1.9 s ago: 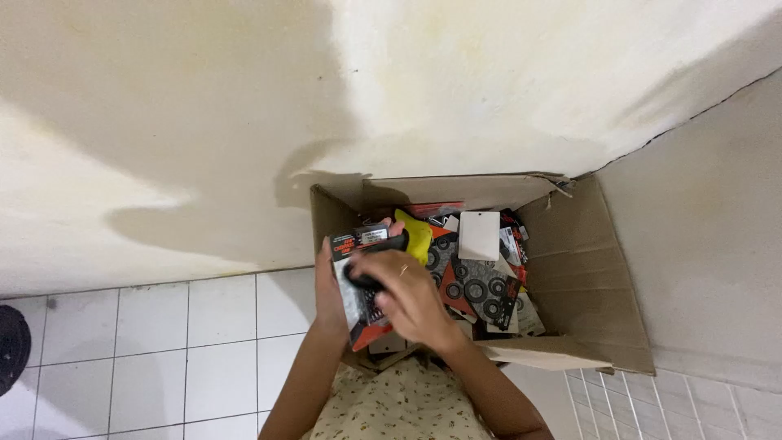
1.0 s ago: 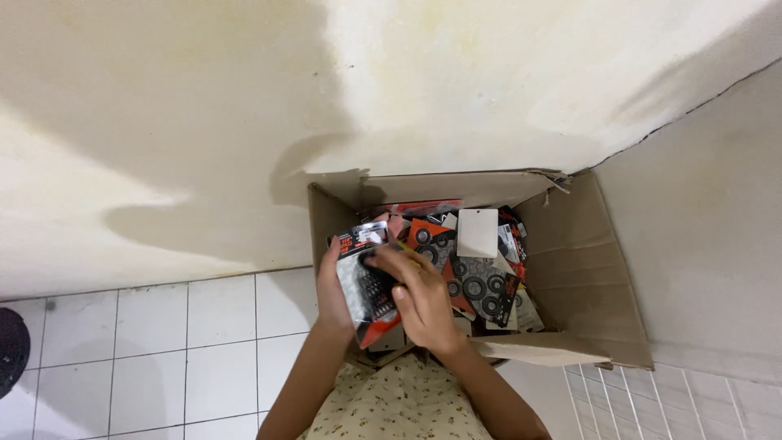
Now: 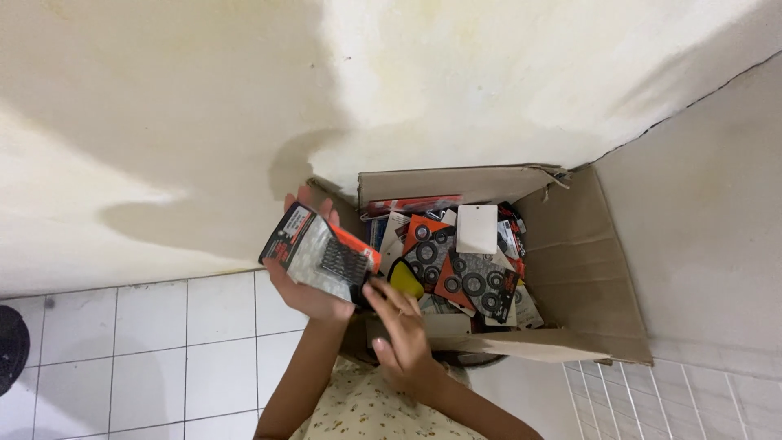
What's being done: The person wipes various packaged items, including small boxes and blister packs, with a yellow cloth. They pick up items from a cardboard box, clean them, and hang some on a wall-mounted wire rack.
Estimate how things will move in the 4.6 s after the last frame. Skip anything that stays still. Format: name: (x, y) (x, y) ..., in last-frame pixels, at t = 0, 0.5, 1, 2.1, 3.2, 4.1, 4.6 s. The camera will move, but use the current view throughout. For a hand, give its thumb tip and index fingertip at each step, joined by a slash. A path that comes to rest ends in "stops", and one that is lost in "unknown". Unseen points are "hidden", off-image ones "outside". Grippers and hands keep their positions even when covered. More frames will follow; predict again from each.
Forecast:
yellow and black cloth: (401, 281) (427, 316) (427, 312) (383, 310) (476, 299) (504, 332) (504, 357)
blister pack of springs: (321, 255) (352, 252) (366, 251) (362, 249) (386, 326) (381, 330) (392, 344)
left hand: (261, 253)/(289, 197) (325, 251)/(343, 206) (341, 258)/(362, 209) (379, 272)/(391, 248) (423, 295)/(429, 258) (436, 297)/(430, 283) (464, 352)/(459, 317)
right hand: (391, 333)/(384, 285) (349, 327)/(340, 271) (330, 323)/(324, 276) (404, 286)/(423, 246) (628, 399)/(608, 399) (725, 352)/(703, 339) (733, 363)/(707, 358)

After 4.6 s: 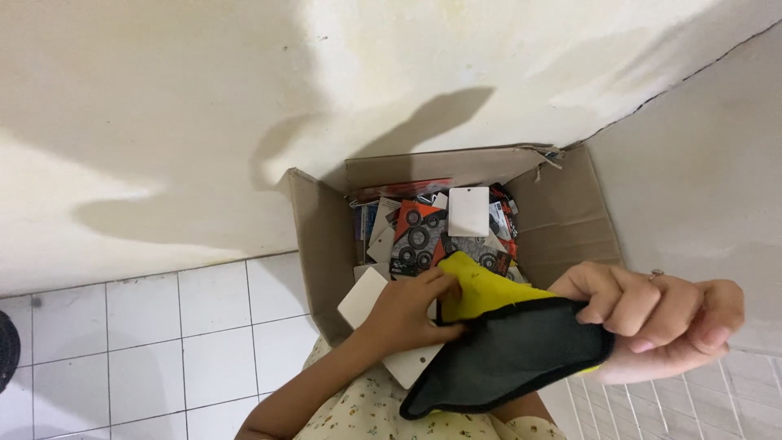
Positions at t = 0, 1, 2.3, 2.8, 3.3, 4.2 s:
yellow and black cloth: (501, 336) (488, 273) (456, 231) (383, 274) (420, 267) (392, 301)
blister pack of springs: (389, 328) (345, 309) (341, 307) (338, 295) (333, 292) (327, 268)
left hand: (461, 332)/(455, 298) (403, 283)/(400, 279) (366, 233)/(362, 214) (340, 210)/(347, 199) (366, 269)/(371, 274) (290, 200)/(327, 199)
right hand: (731, 335)/(707, 332) (723, 260)/(696, 230) (542, 205)/(557, 196) (417, 397)/(405, 371) (434, 279)/(439, 237) (395, 268)/(387, 253)

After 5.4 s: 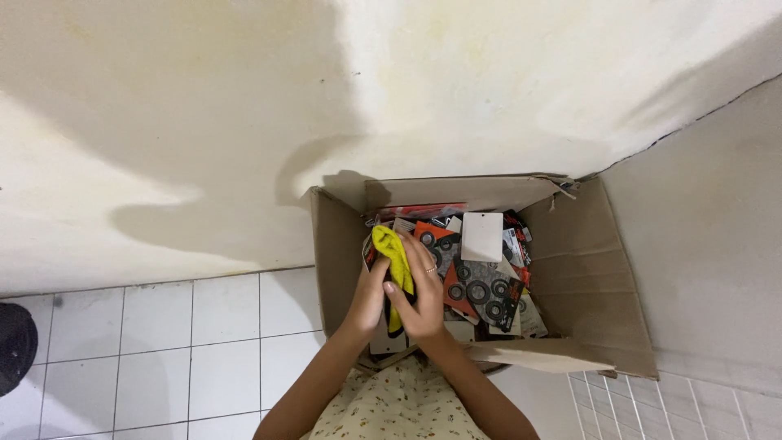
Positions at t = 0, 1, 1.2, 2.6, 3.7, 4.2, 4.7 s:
yellow and black cloth: (393, 266) (389, 327) (407, 308) (406, 278) (404, 319) (398, 303) (421, 297)
blister pack of springs: (370, 254) (344, 246) (347, 252) (367, 282) (362, 267) (356, 271) (382, 239)
left hand: (385, 254)/(402, 247) (272, 249)/(336, 192) (275, 248)/(339, 194) (325, 254)/(386, 226) (300, 277)/(358, 205) (302, 255)/(361, 211) (351, 254)/(357, 227)
right hand: (392, 274)/(402, 236) (388, 322)/(379, 303) (409, 291)/(403, 275) (399, 269)/(384, 270) (410, 299)/(405, 288) (393, 290)/(394, 273) (421, 287)/(427, 268)

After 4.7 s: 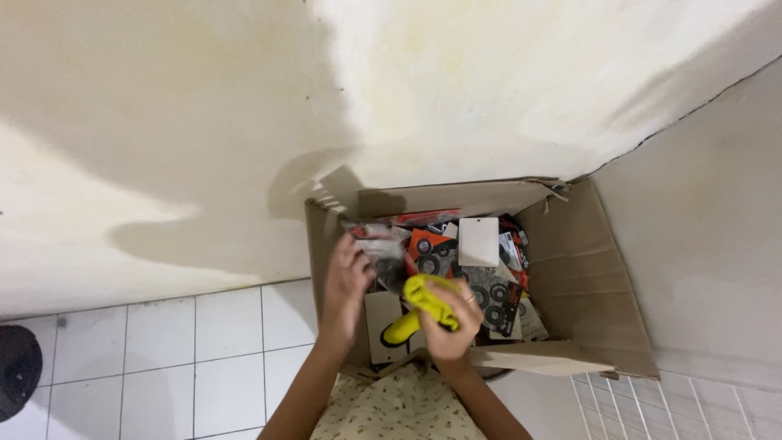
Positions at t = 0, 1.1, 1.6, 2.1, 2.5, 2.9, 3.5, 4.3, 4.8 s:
yellow and black cloth: (420, 307) (456, 311) (493, 409) hidden hidden hidden hidden hidden hidden
blister pack of springs: (381, 249) (354, 293) (427, 366) outside outside outside outside outside outside
left hand: (350, 264)/(357, 237) (338, 303)/(358, 291) unknown

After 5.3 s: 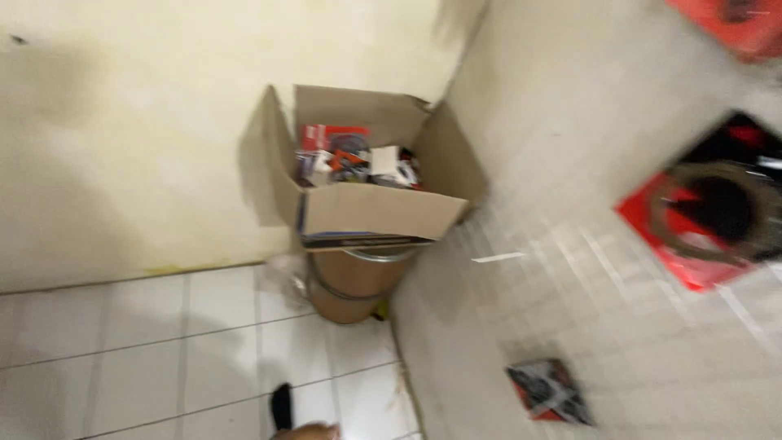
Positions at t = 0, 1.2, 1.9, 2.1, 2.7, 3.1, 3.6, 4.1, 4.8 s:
yellow and black cloth: hidden (250, 177) (227, 128) (242, 151) (201, 185) (195, 169) (189, 93) (171, 140) (181, 122)
blister pack of springs: hidden (156, 142) (156, 142) (156, 142) (161, 166) (159, 140) outside (131, 26) (123, 27)
left hand: (351, 430)/(344, 420) (25, 205)/(43, 202) (80, 88)/(91, 91) (76, 84)/(89, 87) (84, 83)/(95, 82) (87, 85)/(98, 84) (101, 88)/(115, 88) (136, 60)/(166, 70) (136, 72)/(165, 75)

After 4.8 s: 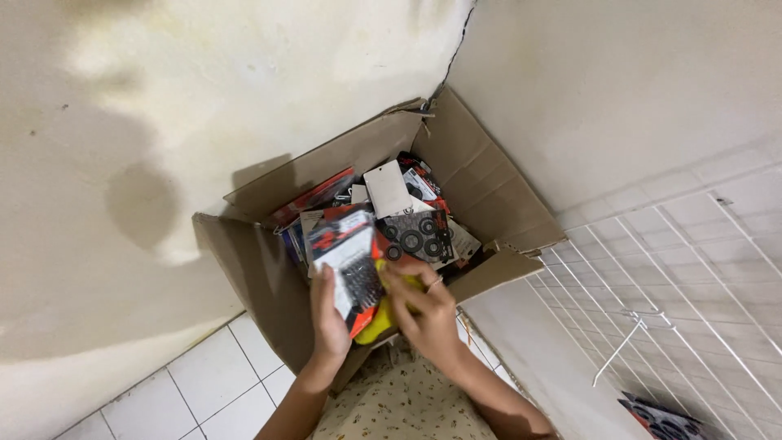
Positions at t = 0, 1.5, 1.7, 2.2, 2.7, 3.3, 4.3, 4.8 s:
yellow and black cloth: (385, 308) (402, 296) (403, 301) (408, 297) (389, 309) (398, 304) (403, 310) (406, 287)
blister pack of springs: (348, 271) (355, 281) (352, 276) (369, 253) (334, 259) (308, 261) (360, 288) (373, 282)
left hand: (327, 270)/(342, 244) (336, 272)/(361, 254) (328, 261)/(366, 250) (347, 262)/(380, 237) (292, 285)/(334, 225) (255, 280)/(305, 220) (320, 273)/(375, 245) (351, 273)/(387, 241)
right hand: (393, 287)/(383, 268) (400, 283)/(390, 263) (401, 286)/(394, 266) (365, 303)/(364, 293) (352, 324)/(350, 304) (369, 311)/(367, 297) (398, 282)/(390, 267) (388, 296)/(378, 276)

